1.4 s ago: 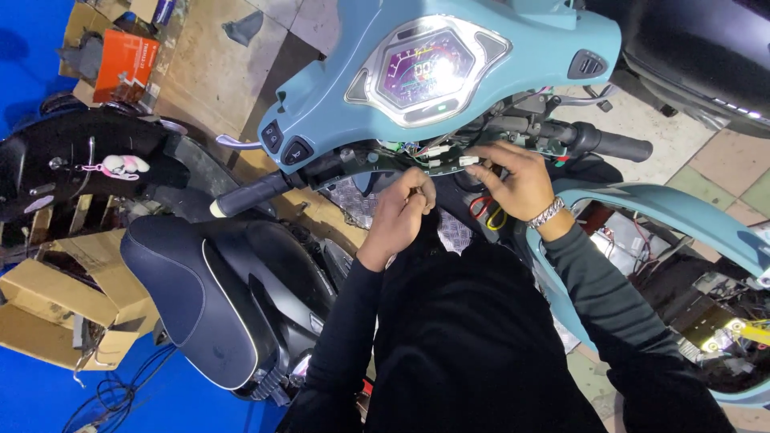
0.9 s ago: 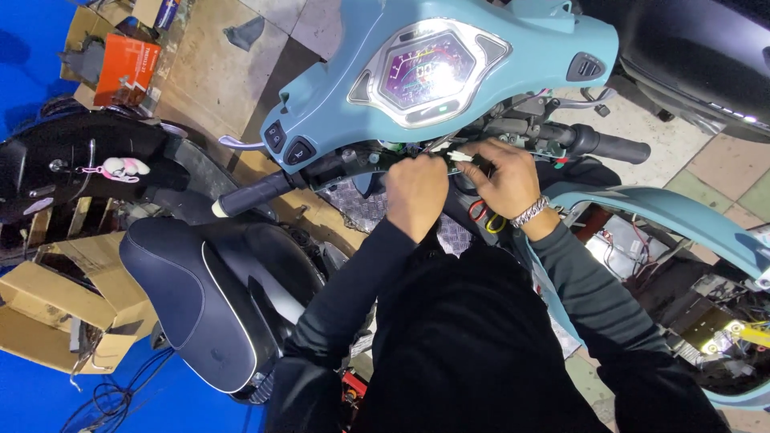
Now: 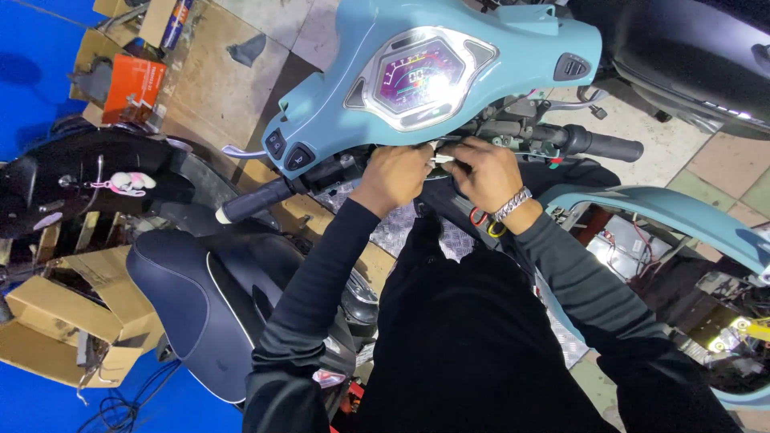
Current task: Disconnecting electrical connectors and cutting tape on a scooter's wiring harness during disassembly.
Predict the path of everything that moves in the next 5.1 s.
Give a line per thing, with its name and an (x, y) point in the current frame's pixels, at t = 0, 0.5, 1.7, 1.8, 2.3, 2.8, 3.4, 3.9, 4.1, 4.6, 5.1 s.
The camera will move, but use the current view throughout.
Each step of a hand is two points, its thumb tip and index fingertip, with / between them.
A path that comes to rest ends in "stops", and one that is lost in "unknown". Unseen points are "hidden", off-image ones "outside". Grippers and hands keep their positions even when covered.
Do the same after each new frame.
small black electrical part: hidden hidden hidden hidden hidden hidden hidden hidden hidden (492, 239) (471, 257)
left hand: (428, 170)/(427, 159) (417, 179)/(425, 158) (427, 174)/(422, 166) (425, 170)/(422, 166) (420, 170)/(424, 167) (422, 170)/(424, 165) (431, 165)/(431, 154) (429, 166)/(425, 154) (429, 168)/(425, 158) (463, 198)/(466, 202) (414, 219)/(412, 215)
right hand: (445, 164)/(443, 156) (441, 165)/(438, 159) (453, 168)/(447, 166) (452, 166)/(447, 165) (453, 165)/(452, 166) (452, 168)/(455, 171) (449, 165)/(455, 168) (438, 162)/(443, 157) (435, 163)/(441, 159) (479, 235)/(481, 227) (457, 259)/(457, 245)

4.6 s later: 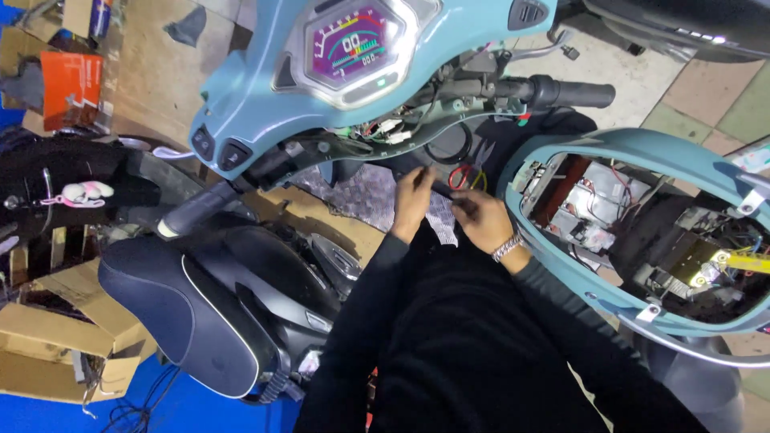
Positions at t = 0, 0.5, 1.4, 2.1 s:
small black electrical part: (466, 207) (447, 228) (178, 137) outside
left hand: (433, 167)/(436, 170) (387, 195)/(385, 190) (146, 90)/(150, 87) outside
right hand: (452, 205)/(453, 196) (433, 232)/(432, 218) (163, 130)/(160, 123) outside

